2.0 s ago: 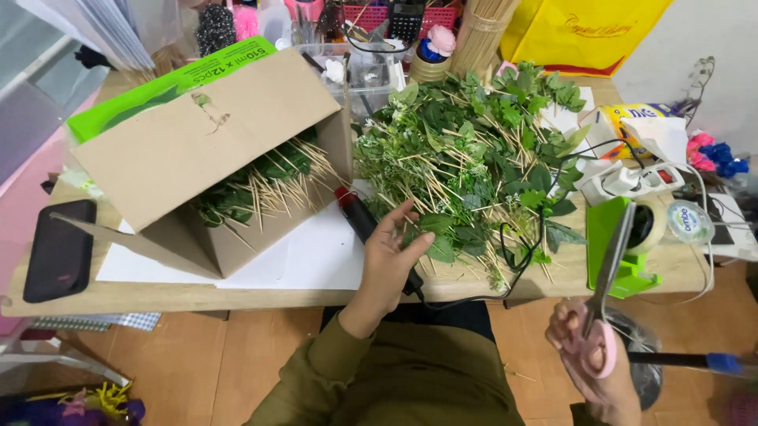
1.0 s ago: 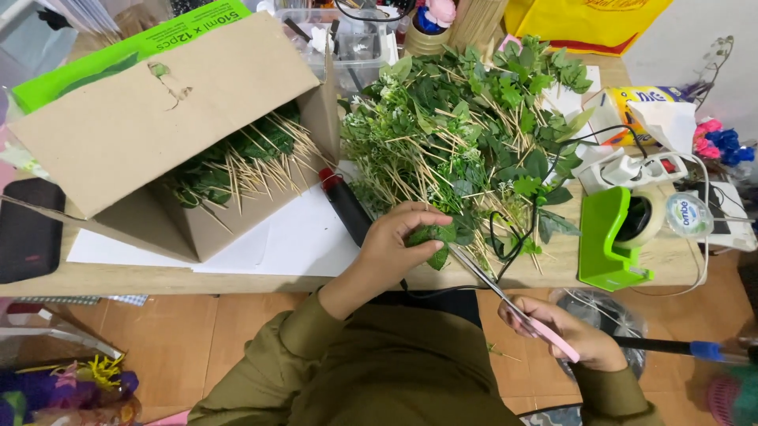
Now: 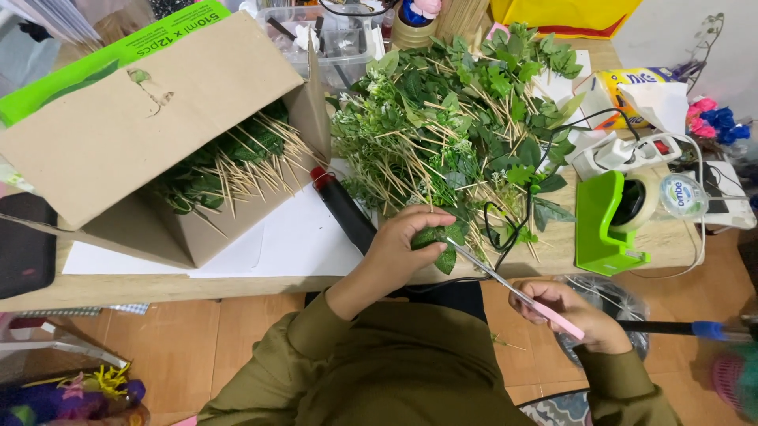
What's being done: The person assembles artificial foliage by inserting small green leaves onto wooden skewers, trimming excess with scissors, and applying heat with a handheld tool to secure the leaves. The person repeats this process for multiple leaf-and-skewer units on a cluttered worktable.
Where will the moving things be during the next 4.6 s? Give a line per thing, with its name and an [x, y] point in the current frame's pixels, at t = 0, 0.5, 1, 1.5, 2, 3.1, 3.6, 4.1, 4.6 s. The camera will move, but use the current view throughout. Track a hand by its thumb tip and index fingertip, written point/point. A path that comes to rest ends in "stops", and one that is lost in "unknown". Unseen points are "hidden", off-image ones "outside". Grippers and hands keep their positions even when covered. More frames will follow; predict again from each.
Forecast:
right hand: [541, 324]/[528, 313] [531, 322]/[526, 312] [538, 324]/[522, 312] [532, 322]/[517, 312] [531, 325]/[519, 313] [529, 331]/[516, 330] [538, 338]/[512, 324] [525, 323]/[515, 322] [541, 335]/[519, 324]

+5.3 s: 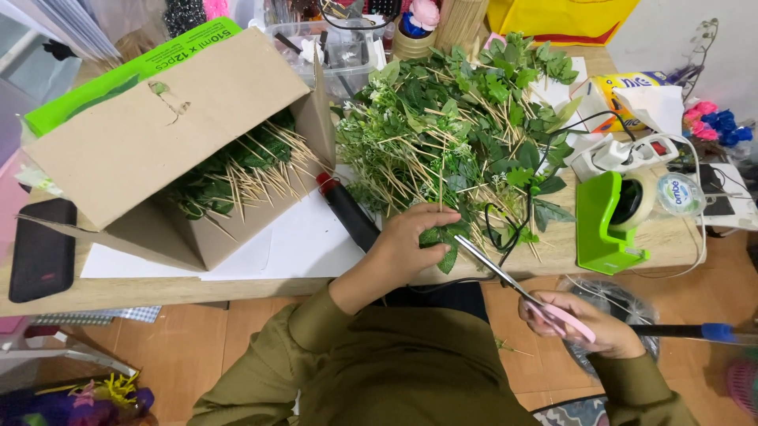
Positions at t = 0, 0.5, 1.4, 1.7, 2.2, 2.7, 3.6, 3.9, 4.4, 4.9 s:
pink-handled scissors: [526, 296] [511, 300] [520, 195] [511, 199] [527, 195] [508, 211] [510, 212] [507, 218] [547, 195] [536, 277]
green leaf sprig on skewer: [441, 238] [436, 208] [463, 213] [466, 219] [465, 225] [467, 245] [472, 249] [476, 252] [469, 228] [448, 188]
left hand: [446, 247]/[460, 218] [419, 211]/[424, 185] [453, 224]/[447, 195] [459, 223]/[453, 195] [455, 229]/[451, 199] [472, 256]/[473, 216] [472, 258]/[477, 225] [473, 262]/[475, 227] [462, 234]/[455, 206] [435, 203]/[427, 170]
right hand: [559, 335]/[527, 321] [537, 334]/[505, 327] [483, 231]/[485, 215] [465, 237]/[476, 230] [484, 235]/[480, 226] [469, 250]/[472, 241] [470, 248]/[475, 243] [472, 258]/[474, 251] [540, 224]/[552, 224] [551, 315]/[522, 302]

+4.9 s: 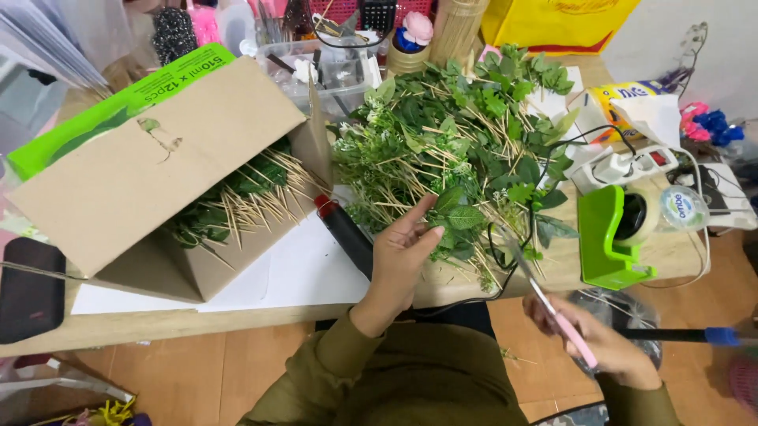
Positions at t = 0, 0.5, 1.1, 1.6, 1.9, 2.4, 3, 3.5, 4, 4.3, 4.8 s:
pink-handled scissors: [544, 301] [513, 310] [510, 307] [516, 309] [520, 310] [529, 314] [580, 277] [555, 252] stops
green leaf sprig on skewer: [451, 213] [467, 220] [470, 221] [474, 225] [476, 228] [478, 234] [433, 247] [424, 253] [459, 271] [461, 287] [467, 303]
left hand: [438, 229]/[429, 195] [459, 242]/[449, 204] [462, 244]/[450, 207] [464, 248]/[457, 210] [465, 250]/[459, 211] [465, 256]/[463, 215] [418, 258]/[411, 233] [412, 259]/[407, 237] [452, 279]/[451, 252] [418, 281]/[415, 246] [430, 301]/[444, 296]
right hand: [562, 342]/[530, 325] [540, 353]/[510, 339] [534, 347]/[519, 346] [551, 356]/[533, 350] [554, 354]/[535, 350] [561, 357]/[545, 352] [567, 297]/[583, 333] [549, 266]/[572, 302] [461, 287]/[462, 290] [473, 298]/[471, 297] [479, 313]/[489, 312]

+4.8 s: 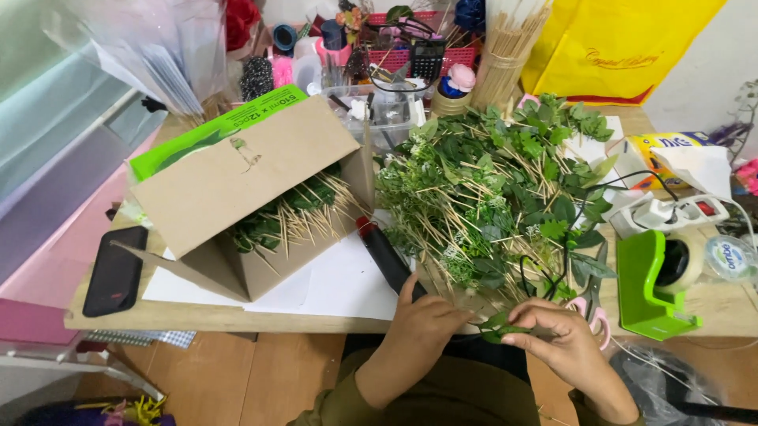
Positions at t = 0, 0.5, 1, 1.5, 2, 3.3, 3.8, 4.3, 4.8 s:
green leaf sprig on skewer: [494, 328] [329, 210] hidden hidden hidden hidden hidden hidden hidden
green leaf sprig on skewer: hidden hidden hidden hidden hidden [498, 118] [508, 203] [482, 238] [381, 217]
black heat gun with red nozzle: [392, 265] [392, 265] [392, 265] [392, 265] [392, 265] [392, 265] [392, 265] [392, 265] [399, 286]
left hand: [458, 322]/[471, 318] [343, 237]/[340, 229] [334, 173]/[332, 196] [365, 237]/[359, 223] [361, 236]/[351, 219] [367, 240]/[369, 229] [496, 258]/[485, 221] [450, 257]/[455, 235] [381, 245]/[388, 237]
right hand: [506, 339]/[515, 340] [518, 323]/[506, 302] [522, 332]/[510, 311] [581, 306]/[576, 300] [639, 279]/[629, 265] [495, 125]/[499, 128] [539, 204]/[540, 200] [494, 264]/[498, 253] [399, 318]/[404, 276]

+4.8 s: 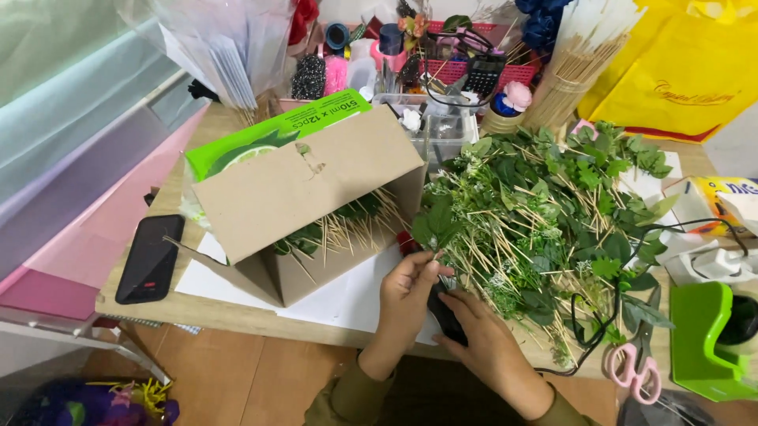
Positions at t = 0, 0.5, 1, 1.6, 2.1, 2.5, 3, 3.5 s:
green leaf sprig on skewer: [435, 234] [426, 233] [443, 248] [421, 299] [414, 295] stops
black heat gun with red nozzle: [441, 305] [485, 298] [560, 316] [533, 318] [458, 291] [444, 292] [440, 294] [447, 277]
left hand: [434, 264]/[439, 256] [421, 258]/[427, 251] [421, 265]/[426, 259] [388, 313]/[405, 310] [384, 314]/[399, 308] [386, 309]/[398, 308] [389, 310]/[397, 308] [389, 314]/[398, 312]
right hand: [436, 338]/[444, 295] [515, 322]/[504, 289] [588, 394]/[552, 325] [595, 366]/[546, 304] [497, 303]/[460, 285] [488, 294]/[444, 288] [489, 291]/[441, 293] [488, 282]/[467, 283]

